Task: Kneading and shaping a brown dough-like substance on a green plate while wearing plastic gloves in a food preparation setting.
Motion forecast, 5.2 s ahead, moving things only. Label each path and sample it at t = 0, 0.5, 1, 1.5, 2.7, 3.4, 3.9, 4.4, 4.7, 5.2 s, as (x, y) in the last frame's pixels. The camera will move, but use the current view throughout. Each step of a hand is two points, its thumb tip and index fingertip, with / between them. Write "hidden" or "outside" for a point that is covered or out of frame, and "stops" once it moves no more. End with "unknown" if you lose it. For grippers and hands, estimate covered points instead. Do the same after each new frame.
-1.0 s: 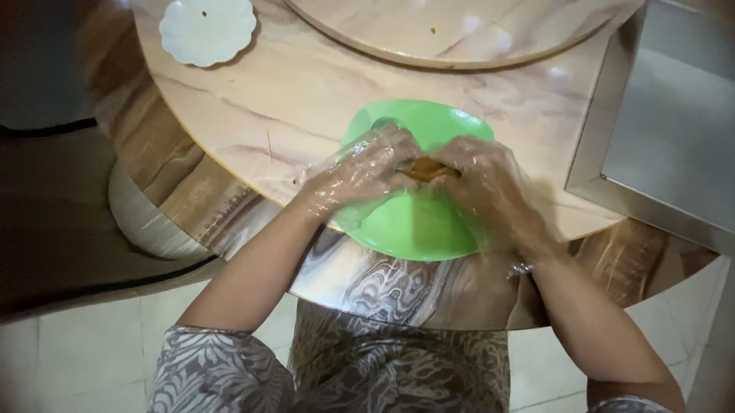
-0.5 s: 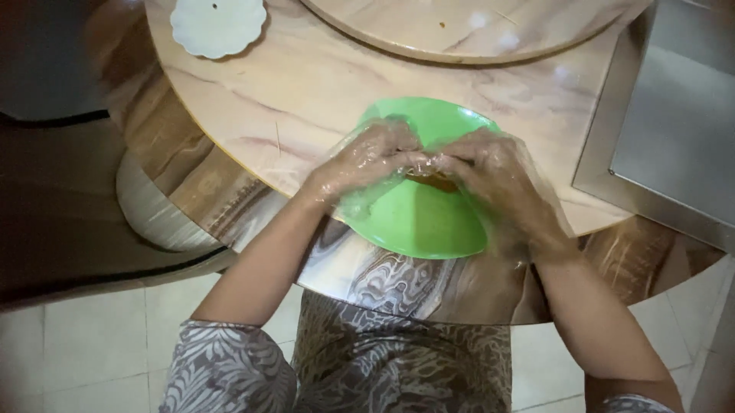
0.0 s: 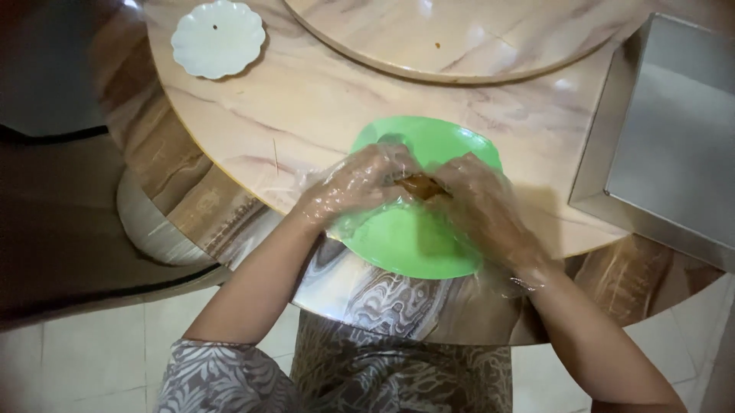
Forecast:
brown dough: (421, 186) (429, 196) (431, 190) (443, 206) (417, 198) (411, 194) (398, 192) (420, 191) (433, 199) (399, 184)
left hand: (421, 200)/(425, 183) (421, 178)/(423, 174) (434, 216)/(428, 181) (420, 192)/(430, 186) (411, 210)/(416, 185) (400, 213)/(407, 185) (390, 211)/(400, 181) (413, 202)/(411, 191) (424, 185)/(421, 180) (405, 205)/(416, 182)
right hand: (430, 203)/(432, 192) (426, 182)/(423, 175) (437, 200)/(437, 181) (441, 195)/(439, 194) (422, 225)/(416, 187) (425, 207)/(421, 171) (427, 213)/(425, 204) (421, 211)/(424, 196) (426, 185)/(431, 191) (422, 198)/(417, 186)

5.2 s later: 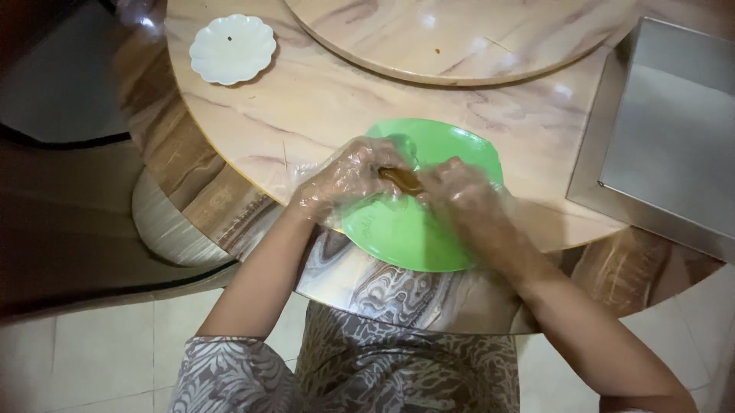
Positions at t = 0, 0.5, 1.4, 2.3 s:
brown dough: (402, 180) (415, 187) (412, 180) (431, 188)
left hand: (407, 199)/(417, 177) (416, 217)/(417, 184) (419, 192)/(419, 183) (420, 199)/(434, 175)

